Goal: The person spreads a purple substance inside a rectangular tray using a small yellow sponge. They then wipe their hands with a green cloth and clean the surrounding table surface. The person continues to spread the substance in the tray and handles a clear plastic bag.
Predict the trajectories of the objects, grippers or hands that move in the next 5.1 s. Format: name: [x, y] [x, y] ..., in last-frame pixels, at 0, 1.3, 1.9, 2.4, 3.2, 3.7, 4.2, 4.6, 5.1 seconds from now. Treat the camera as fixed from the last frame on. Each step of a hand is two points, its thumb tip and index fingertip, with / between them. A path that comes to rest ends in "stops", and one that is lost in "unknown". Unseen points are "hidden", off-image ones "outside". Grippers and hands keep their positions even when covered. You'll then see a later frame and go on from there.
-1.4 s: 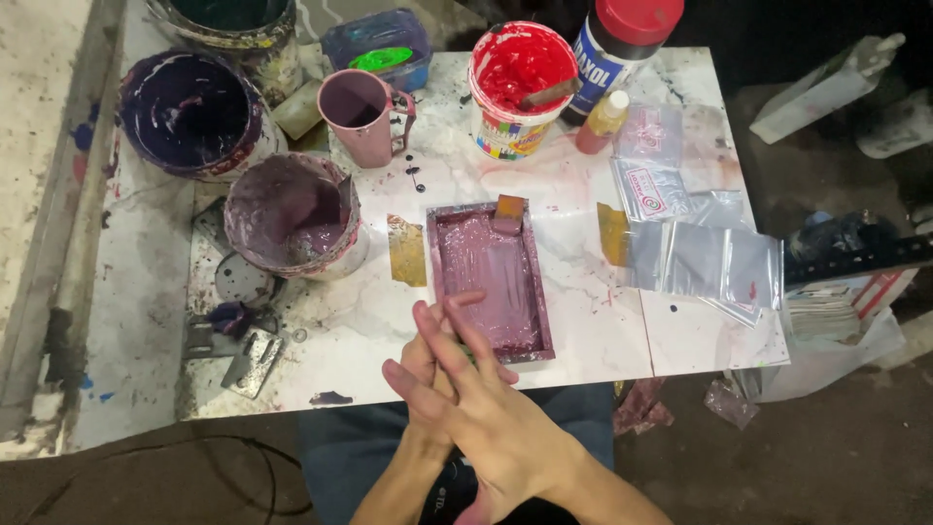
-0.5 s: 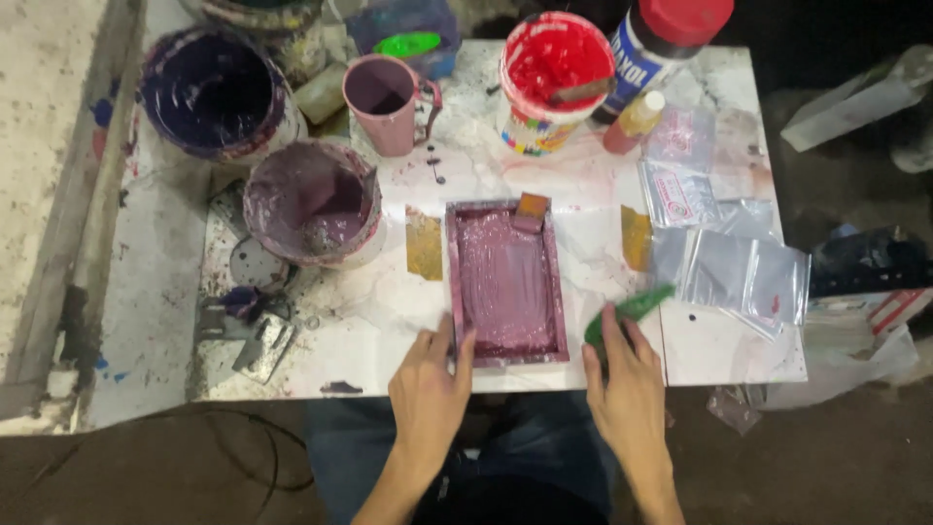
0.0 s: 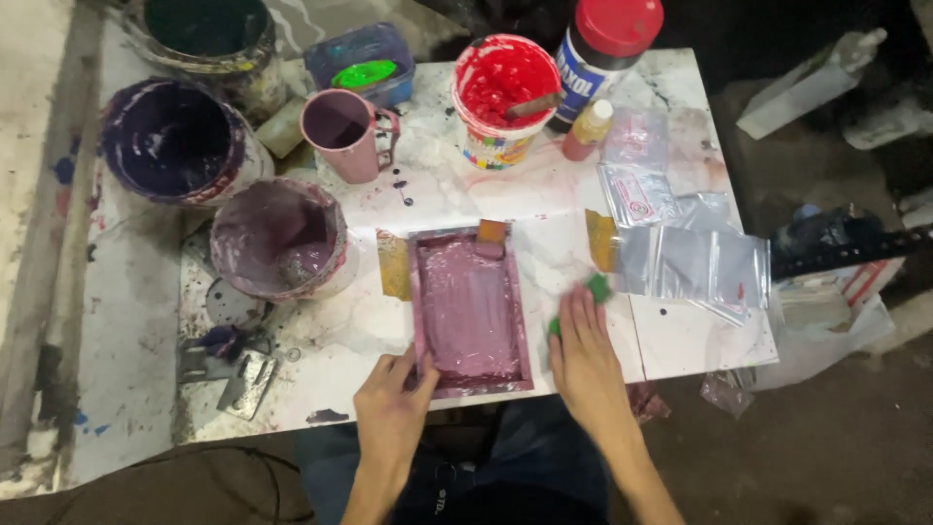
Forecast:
pink ink-covered rectangular tray: [469, 311] [449, 354] [441, 342] [444, 329] [434, 332] [441, 332] [448, 317] [447, 317] [427, 323]
green cloth: [580, 303] [563, 274] [523, 243] [546, 231] [538, 281] [560, 298] [543, 265] [520, 208] [513, 222]
left hand: [429, 361]/[421, 346] [393, 406]/[388, 393] [390, 400]/[383, 387] [393, 386]/[386, 372] [384, 387]/[378, 373] [388, 385]/[380, 374] [396, 366]/[392, 353] [397, 368]/[390, 356] [379, 376]/[373, 362]
right hand: [553, 336]/[563, 295] [526, 301]/[546, 257] [500, 280]/[502, 230] [520, 264]/[528, 218] [515, 315]/[522, 285] [536, 334]/[541, 292] [524, 307]/[525, 261] [521, 253]/[496, 208] [507, 256]/[498, 213]

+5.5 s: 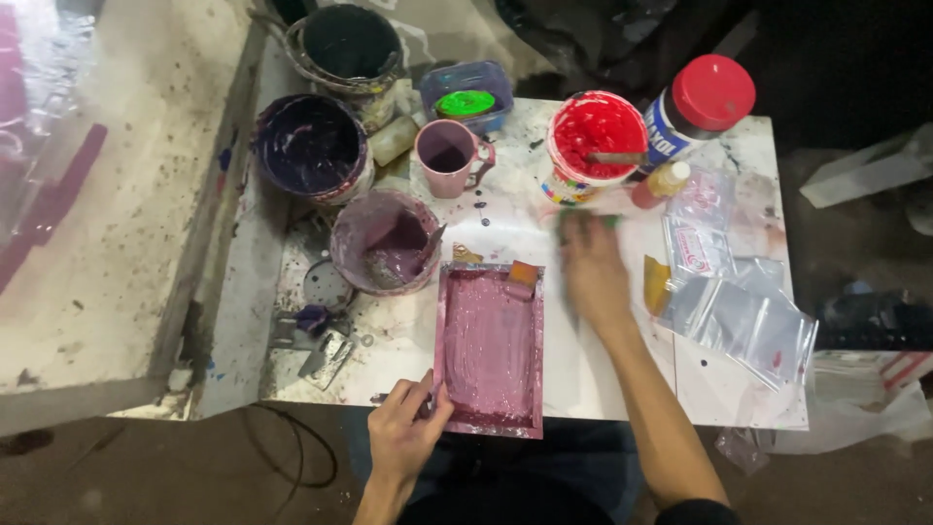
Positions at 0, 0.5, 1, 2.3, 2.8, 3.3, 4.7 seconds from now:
pink ink-covered rectangular tray: [490, 349] [486, 358] [469, 384] [445, 382] [489, 368] [540, 388] [542, 382]
green cloth: [586, 226] [504, 232] [504, 266] [651, 363] [650, 336] [637, 339] [475, 238]
left hand: [441, 387]/[438, 374] [438, 397]/[431, 379] [421, 422]/[414, 404] [400, 421]/[392, 418] [442, 403]/[433, 394] [474, 412]/[472, 398] [469, 419]/[460, 402]
right hand: [566, 248]/[568, 215] [523, 254]/[492, 224] [536, 296]/[488, 275] [635, 387]/[632, 351] [637, 357]/[634, 326] [612, 370]/[612, 334] [432, 300]/[443, 242]

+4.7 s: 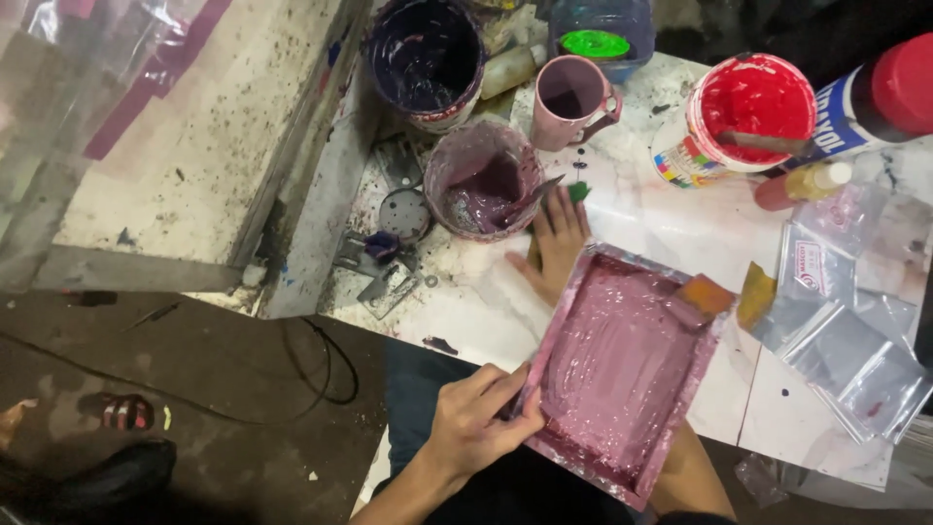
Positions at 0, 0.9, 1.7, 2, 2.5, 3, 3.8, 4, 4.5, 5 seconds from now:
pink ink-covered rectangular tray: [624, 372] [558, 343] [563, 328] [545, 331] [564, 332] [554, 336] [545, 332] [550, 337] [584, 336] [564, 331]
green cloth: [569, 200] [689, 396] [725, 387] [734, 375] [737, 261] [736, 236] [688, 236] [677, 334] [686, 353] [696, 372]
left hand: [532, 388]/[529, 370] [496, 367]/[490, 358] [506, 357]/[500, 350] [489, 357]/[486, 351] [503, 357]/[501, 347] [496, 360]/[493, 347] [489, 357]/[484, 352] [494, 359]/[490, 351] [516, 353]/[512, 346] [502, 353]/[496, 346]
right hand: [507, 256]/[531, 197] [626, 413]/[676, 376] [635, 393]/[699, 361] [658, 393]/[704, 351] [663, 277]/[727, 237] [661, 248]/[728, 215] [640, 264]/[672, 218] [620, 357]/[662, 315] [602, 355]/[645, 316] [612, 379]/[684, 348]

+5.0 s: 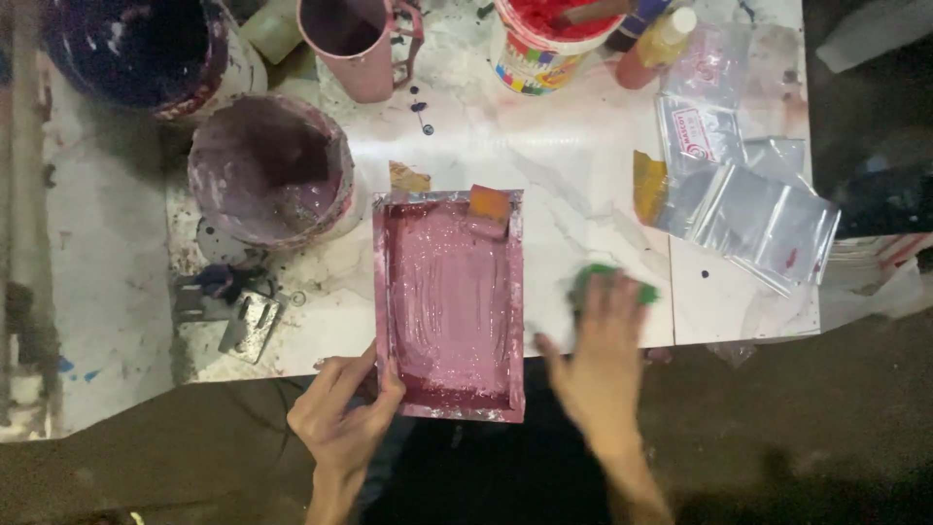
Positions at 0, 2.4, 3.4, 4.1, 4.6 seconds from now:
pink ink-covered rectangular tray: [450, 303] [506, 312] [473, 283] [469, 279] [461, 283]
green cloth: [609, 290] [416, 330] [578, 328] [813, 326] [826, 333]
left hand: [388, 354]/[378, 350] [430, 362]/[425, 353] [418, 337]/[410, 326] [414, 334]/[407, 324] [403, 340]/[396, 334]
right hand: [530, 329]/[591, 269] [435, 333]/[433, 295] [559, 350]/[560, 301] [772, 320]/[797, 335] [730, 252]/[757, 223]

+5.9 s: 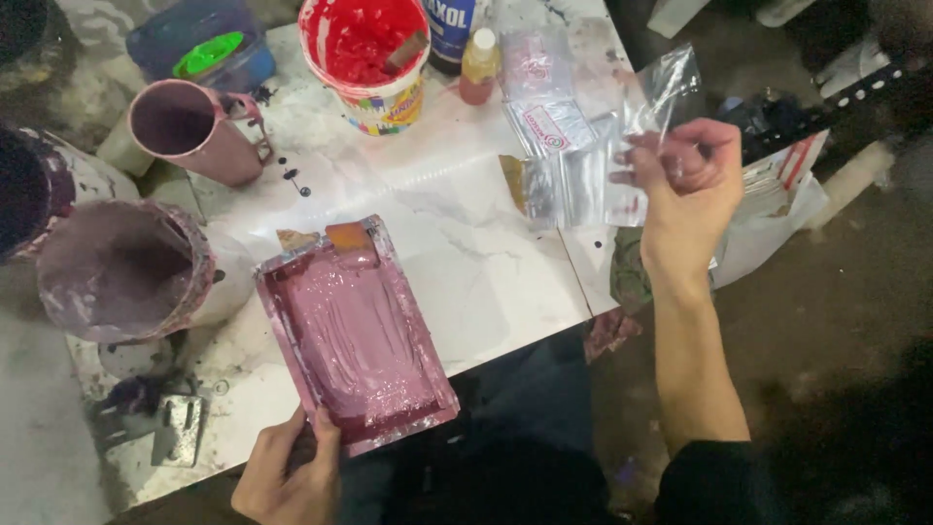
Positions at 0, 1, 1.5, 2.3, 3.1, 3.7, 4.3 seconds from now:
pink ink-covered rectangular tray: [357, 335] [344, 348] [328, 370] [355, 361] [361, 365] stops
bunch of clear plastic bags: [620, 160] [592, 163] [503, 200] [496, 186] [474, 185] [464, 228] [494, 210]
clear plastic bag: hidden hidden [257, 239] [218, 251] stops
left hand: [317, 403]/[309, 408] [305, 426]/[296, 429] [299, 459]/[301, 448] [313, 449]/[299, 430] [308, 442]/[300, 435] stops
right hand: [639, 145]/[676, 137] [642, 156]/[644, 118] [376, 247]/[320, 207] [513, 210]/[532, 191] [495, 168]/[485, 132] [458, 218]/[460, 209] [519, 199]/[511, 213]

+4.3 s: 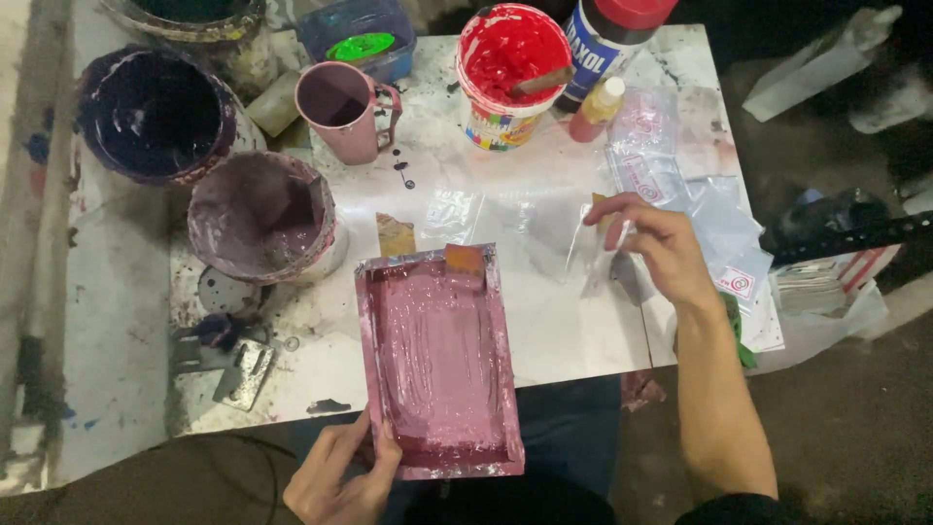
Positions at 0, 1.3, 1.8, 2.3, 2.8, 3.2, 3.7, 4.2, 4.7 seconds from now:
pink ink-covered rectangular tray: [440, 362] [440, 366] [449, 365] [447, 361] [449, 355] [445, 358] [440, 366] [474, 368] [466, 369]
bunch of clear plastic bags: [598, 245] [640, 235] [673, 197] [684, 226] [671, 206] [670, 188] [674, 189] [674, 189] [685, 177]
clear plastic bag: [437, 219] [437, 219] [437, 219] [437, 219] [437, 219] [437, 219] [474, 229] [470, 236] [470, 236]
left hand: [379, 420]/[372, 409] [380, 424]/[376, 411] [389, 419]/[383, 407] [391, 419]/[384, 405] [394, 412]/[385, 399] [389, 416]/[380, 404] [379, 424]/[376, 409] [410, 415]/[407, 402] [407, 420]/[401, 406]
right hand: [620, 240]/[610, 252] [577, 237]/[577, 198] [632, 199]/[628, 172] [679, 280]/[728, 220] [692, 237]/[703, 189] [688, 231]/[721, 171] [477, 289]/[468, 233] [605, 261]/[612, 218] [671, 232]/[667, 223]

